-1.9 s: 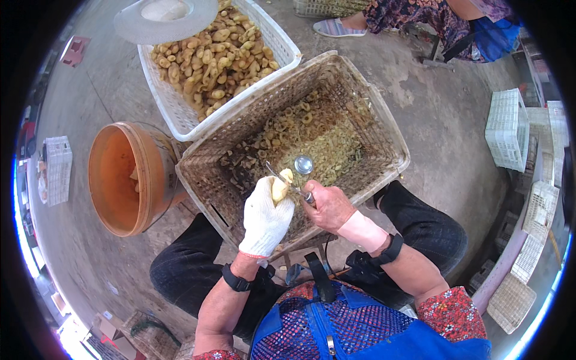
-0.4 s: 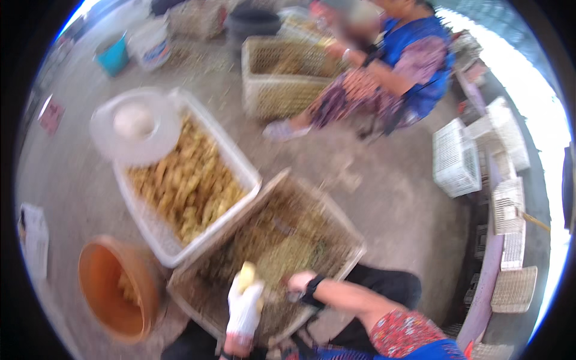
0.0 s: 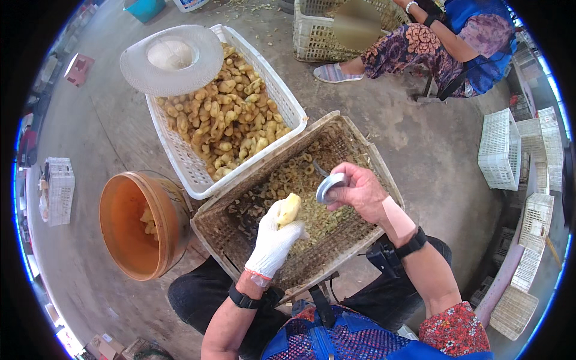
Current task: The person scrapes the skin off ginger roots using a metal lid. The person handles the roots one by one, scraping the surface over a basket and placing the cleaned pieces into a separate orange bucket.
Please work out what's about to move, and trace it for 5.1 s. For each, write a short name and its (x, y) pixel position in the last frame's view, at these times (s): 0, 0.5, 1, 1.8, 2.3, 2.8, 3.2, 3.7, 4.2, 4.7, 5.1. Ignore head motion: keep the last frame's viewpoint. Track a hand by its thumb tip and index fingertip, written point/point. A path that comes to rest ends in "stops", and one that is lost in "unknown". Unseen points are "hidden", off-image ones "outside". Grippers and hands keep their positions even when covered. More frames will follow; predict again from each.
round metal lid: (331, 188) (327, 194) (315, 196) (325, 196) (334, 190) (332, 205) (337, 185) (328, 193) (324, 199) (327, 194) (332, 191)
pale knobby ginger root: (289, 210) (298, 208) (298, 214) (304, 209) (308, 212) (309, 220) (297, 211) (298, 220) (297, 224) (295, 212) (295, 210)
left hand: (303, 224)/(297, 203) (308, 221)/(304, 209) (304, 220)/(299, 206) (298, 223)/(296, 198) (296, 222)/(303, 197) (300, 226)/(309, 205) (304, 220)/(304, 207) (281, 198)/(304, 212) (287, 204)/(308, 222) (302, 222)/(301, 198) (302, 230)/(295, 197)
right hand: (326, 191)/(326, 183) (320, 199)/(318, 194) (312, 199)/(313, 194) (316, 198)/(316, 195) (328, 191)/(327, 189) (325, 206)/(323, 200) (332, 186)/(331, 181) (320, 197)/(318, 194) (320, 199)/(316, 194) (321, 195)/(318, 189) (327, 192)/(324, 185)

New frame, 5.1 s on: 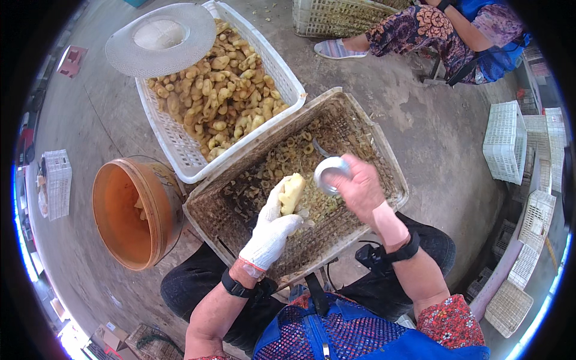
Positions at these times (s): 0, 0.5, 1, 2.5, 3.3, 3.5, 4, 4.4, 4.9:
round metal lid: (332, 175) (317, 213) (319, 222) (326, 222) (338, 204) (334, 206) (338, 219) (356, 192) (352, 209)
pale knobby ginger root: (291, 194) (297, 221) (303, 227) (306, 234) (307, 228) (309, 235) (310, 230) (236, 218) hidden
left hand: (299, 216)/(291, 180) (303, 234)/(299, 195) (301, 238)/(301, 205) (279, 209)/(292, 201) (295, 236)/(294, 216) (317, 248)/(308, 222) (314, 247)/(315, 233) (246, 239)/(256, 232) (157, 191)/(170, 182)
right hand: (327, 176)/(324, 168) (309, 216)/(306, 199) (315, 224)/(315, 209) (321, 224)/(314, 214) (335, 201)/(329, 194) (332, 203)/(325, 197) (329, 221)/(326, 214) (353, 189)/(351, 180) (347, 211)/(344, 204)

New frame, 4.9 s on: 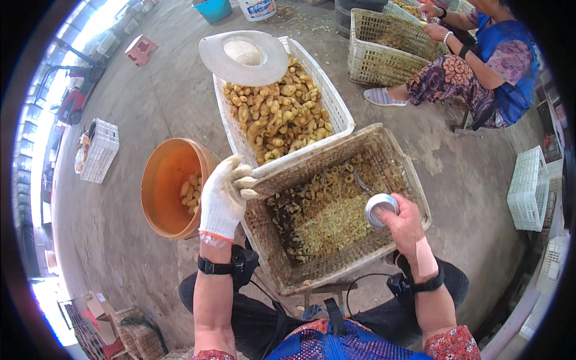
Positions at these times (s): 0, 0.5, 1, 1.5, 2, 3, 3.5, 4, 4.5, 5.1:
round metal lid: (382, 210) (378, 201) (378, 185) (369, 186) (384, 178) (413, 194) (419, 195) (399, 196) (367, 216) (328, 259)
elongated ginger root: hidden hidden hidden hidden (318, 140) (324, 187) (310, 204) (315, 195) (311, 227) (314, 274)
short stubby ginger piece: hidden hidden hidden hidden hidden (322, 156) (305, 196) hidden hidden (297, 210)
left hand: (228, 159)/(240, 157) (278, 138)/(283, 134) (313, 152)/(315, 139) (316, 149)/(320, 141) (314, 148)/(318, 142) (317, 160)/(323, 154) (302, 201)/(304, 198) (309, 186)/(324, 185) (299, 217)/(321, 211) (315, 253)/(329, 253)
right hand: (378, 209)/(376, 206) (371, 199)/(375, 199) (370, 185)/(372, 184) (364, 188)/(367, 184) (376, 178)/(380, 175) (407, 191)/(407, 191) (413, 190)/(413, 186) (395, 199)/(396, 187) (359, 222)/(359, 214) (321, 261)/(324, 256)

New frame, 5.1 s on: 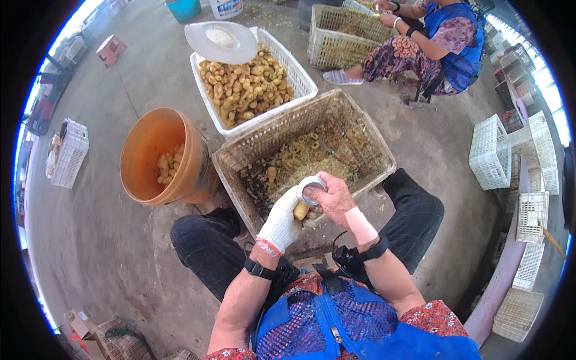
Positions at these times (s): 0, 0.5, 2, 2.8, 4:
round metal lid: (311, 190) (321, 190) (325, 188) (318, 189) (317, 187)
right hand: (306, 191)/(307, 188) (316, 189)/(317, 187) stops

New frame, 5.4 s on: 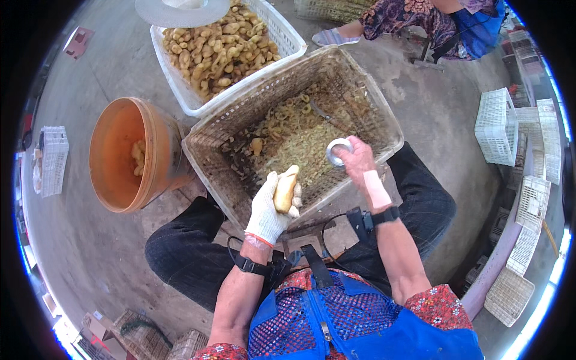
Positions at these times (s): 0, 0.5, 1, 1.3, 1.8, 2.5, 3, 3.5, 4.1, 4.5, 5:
round metal lid: (338, 151) (355, 145) (356, 132) (343, 145) (340, 138) (326, 155) (341, 137) (324, 162) (330, 150) (322, 160) (350, 131)
elongated ginger root: (286, 189) (291, 189) (289, 186) (300, 170) (296, 152) (304, 175) (298, 169) (301, 182) (293, 169) (295, 179) (292, 161)
left hand: (275, 171)/(296, 170) (277, 173)/(297, 170) (283, 170)/(298, 161) (300, 155)/(307, 150) (288, 127)/(309, 134) (320, 165)/(319, 163) (297, 158)/(315, 153) (313, 165)/(319, 165) (289, 155)/(310, 152) (298, 161)/(311, 159) (284, 148)/(304, 140)
right hand: (333, 151)/(335, 148) (340, 146)/(342, 142) (345, 135)/(349, 129) (337, 141)/(336, 136) (330, 141)/(331, 135) (319, 161)/(319, 154) (331, 140)/(329, 136) (318, 165)/(322, 159) (321, 153)/(317, 142) (317, 164)/(312, 155) (345, 131)/(348, 123)

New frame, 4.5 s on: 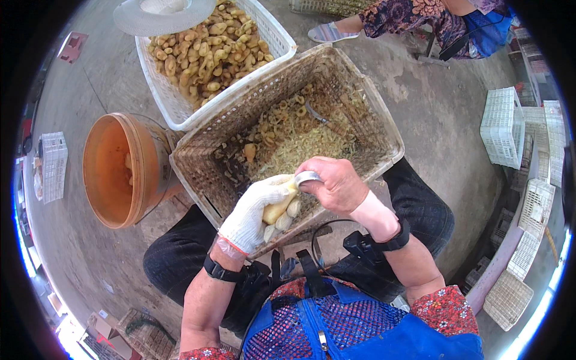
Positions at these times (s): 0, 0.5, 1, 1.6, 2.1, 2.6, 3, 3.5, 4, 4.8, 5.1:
round metal lid: (309, 181) (340, 147) (323, 162) (314, 167) (328, 149) (336, 146) (306, 173) (298, 184) (303, 180) (326, 161) (321, 169)
elongated ginger root: (280, 202) (275, 185) (281, 181) (287, 190) (285, 185) (291, 194) (288, 195) (282, 200) (286, 195) (293, 185) (296, 184)
left hand: (281, 185)/(298, 178) (265, 173)/(289, 159) (267, 164)/(293, 161) (279, 173)/(293, 172) (272, 170)/(289, 171) (282, 178)/(297, 180) (283, 177)/(296, 180) (281, 177)/(298, 182) (276, 173)/(295, 179) (301, 191)/(293, 178) (296, 188)/(294, 174)
right hand: (304, 185)/(298, 175) (335, 147)/(338, 139) (312, 166)/(312, 161) (308, 169)/(307, 163) (322, 149)/(323, 145) (326, 152)/(328, 151) (302, 171)/(302, 169) (295, 182)/(295, 179) (298, 177)/(299, 174) (320, 156)/(316, 154) (313, 164)/(311, 159)

